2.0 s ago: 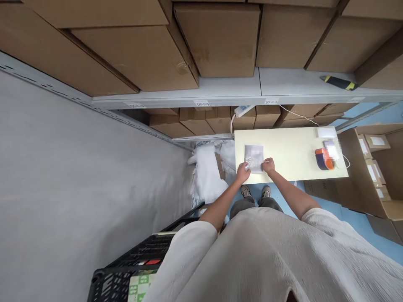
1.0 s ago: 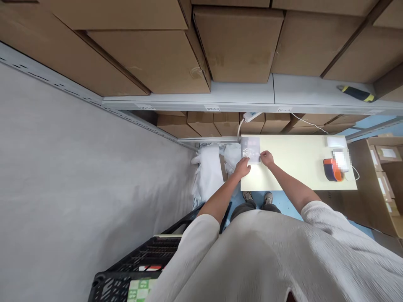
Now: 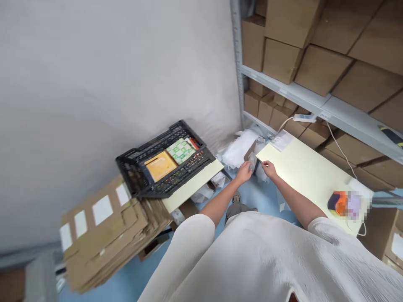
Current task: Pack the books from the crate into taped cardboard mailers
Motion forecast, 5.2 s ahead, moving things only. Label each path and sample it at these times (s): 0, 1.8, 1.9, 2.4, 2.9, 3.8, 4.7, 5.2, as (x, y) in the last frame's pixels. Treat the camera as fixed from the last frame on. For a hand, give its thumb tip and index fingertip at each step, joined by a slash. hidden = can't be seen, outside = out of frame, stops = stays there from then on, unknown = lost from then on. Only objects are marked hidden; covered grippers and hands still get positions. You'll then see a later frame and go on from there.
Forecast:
brown cardboard mailer box: hidden hidden hidden hidden (127, 209) (95, 225) (102, 221) (98, 212)
flattened carton with three white labels: (104, 216) (69, 247) (71, 245) (66, 249) (56, 263) (32, 275) (30, 266) (4, 276)
right hand: (261, 165)/(262, 164) (138, 231)/(138, 228) (139, 231)/(138, 228) (139, 230)/(142, 222) (144, 225)/(147, 213) (111, 233)/(120, 224) (120, 218)/(128, 212) (125, 208)/(131, 202)

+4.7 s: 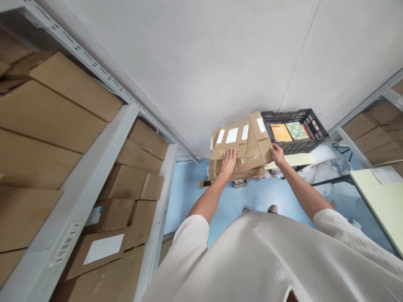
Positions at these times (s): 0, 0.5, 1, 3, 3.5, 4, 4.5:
brown cardboard mailer box: (256, 142) (257, 135) (277, 126) (382, 193) (381, 193) (376, 196) (374, 195)
right hand: (270, 146)/(267, 146) (275, 142)/(273, 142) (298, 140)/(297, 140) outside outside/(399, 218) (381, 222)/(381, 223) unknown

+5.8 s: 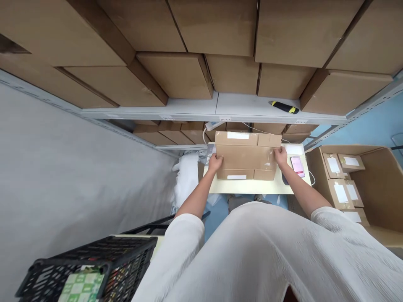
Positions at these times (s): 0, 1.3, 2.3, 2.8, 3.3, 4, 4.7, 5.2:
brown cardboard mailer box: (247, 156) (256, 157) (257, 160) (257, 158) (254, 158) (255, 162) (253, 164) (253, 165)
orange and blue tape dispenser: (285, 178) (285, 178) (285, 178) (285, 178) (285, 178) (286, 174) (287, 169) (286, 175)
left hand: (221, 157)/(221, 156) (235, 153)/(232, 147) (239, 147)/(237, 146) (243, 150)/(241, 144) (241, 149)/(238, 142) (242, 153)/(241, 145) (255, 170)/(257, 158) (255, 170)/(256, 159)

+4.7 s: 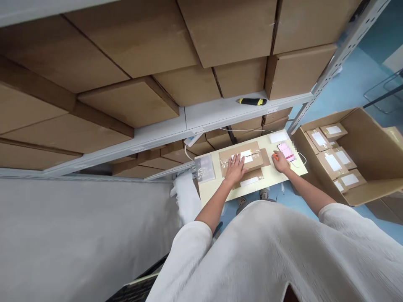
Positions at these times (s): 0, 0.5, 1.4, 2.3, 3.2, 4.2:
orange and blue tape dispenser: (276, 157) (279, 161) (241, 150) (249, 153) (250, 153) (237, 157)
left hand: (246, 168)/(244, 156) (246, 169)/(244, 158) (246, 167)/(243, 157) (233, 158)/(235, 153) (239, 154)/(237, 147) (228, 156)/(219, 155)
right hand: (272, 155)/(271, 151) (276, 168)/(277, 167) (255, 145)/(253, 147) (257, 157)/(259, 150) (257, 157)/(257, 151) (252, 157)/(249, 151)

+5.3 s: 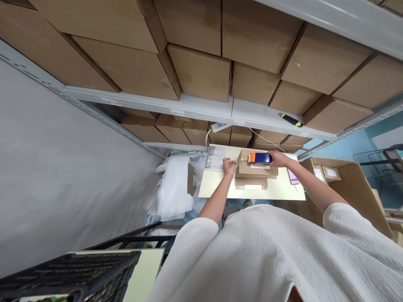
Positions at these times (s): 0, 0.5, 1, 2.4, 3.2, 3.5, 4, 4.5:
orange and blue tape dispenser: (260, 158) (259, 157) (265, 158) (311, 162) (303, 165) (305, 172) (298, 179) (307, 179)
left hand: (236, 162)/(229, 159) (238, 163)/(235, 160) (250, 169)/(249, 155) (246, 170)/(245, 155) (246, 170)/(247, 155) (247, 170)/(247, 155) (249, 171)/(247, 156) (254, 159)/(244, 148)
right hand: (268, 165)/(267, 159) (268, 164)/(266, 159) (268, 165)/(265, 158) (298, 172)/(294, 166) (283, 176)/(285, 169) (289, 177)/(291, 178) (283, 187)/(283, 185) (266, 161)/(274, 154)

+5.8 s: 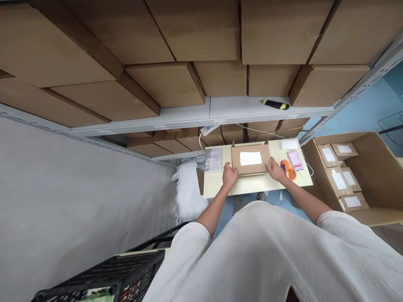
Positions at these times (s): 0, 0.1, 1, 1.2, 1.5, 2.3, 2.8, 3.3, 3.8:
left hand: (234, 167)/(230, 162) (234, 166)/(230, 161) (230, 156)/(223, 152) (231, 160)/(224, 152) (238, 159)/(242, 152) (232, 169)/(234, 162) (238, 176)/(237, 172) (238, 172)/(235, 162) (209, 162)/(204, 160)
right hand: (266, 163)/(271, 157) (267, 161)/(271, 157) (265, 154)/(271, 145) (269, 155)/(274, 145) (264, 154)/(261, 146) (263, 155)/(261, 148) (247, 167)/(244, 143) (246, 172)/(242, 149) (247, 172)/(243, 148)

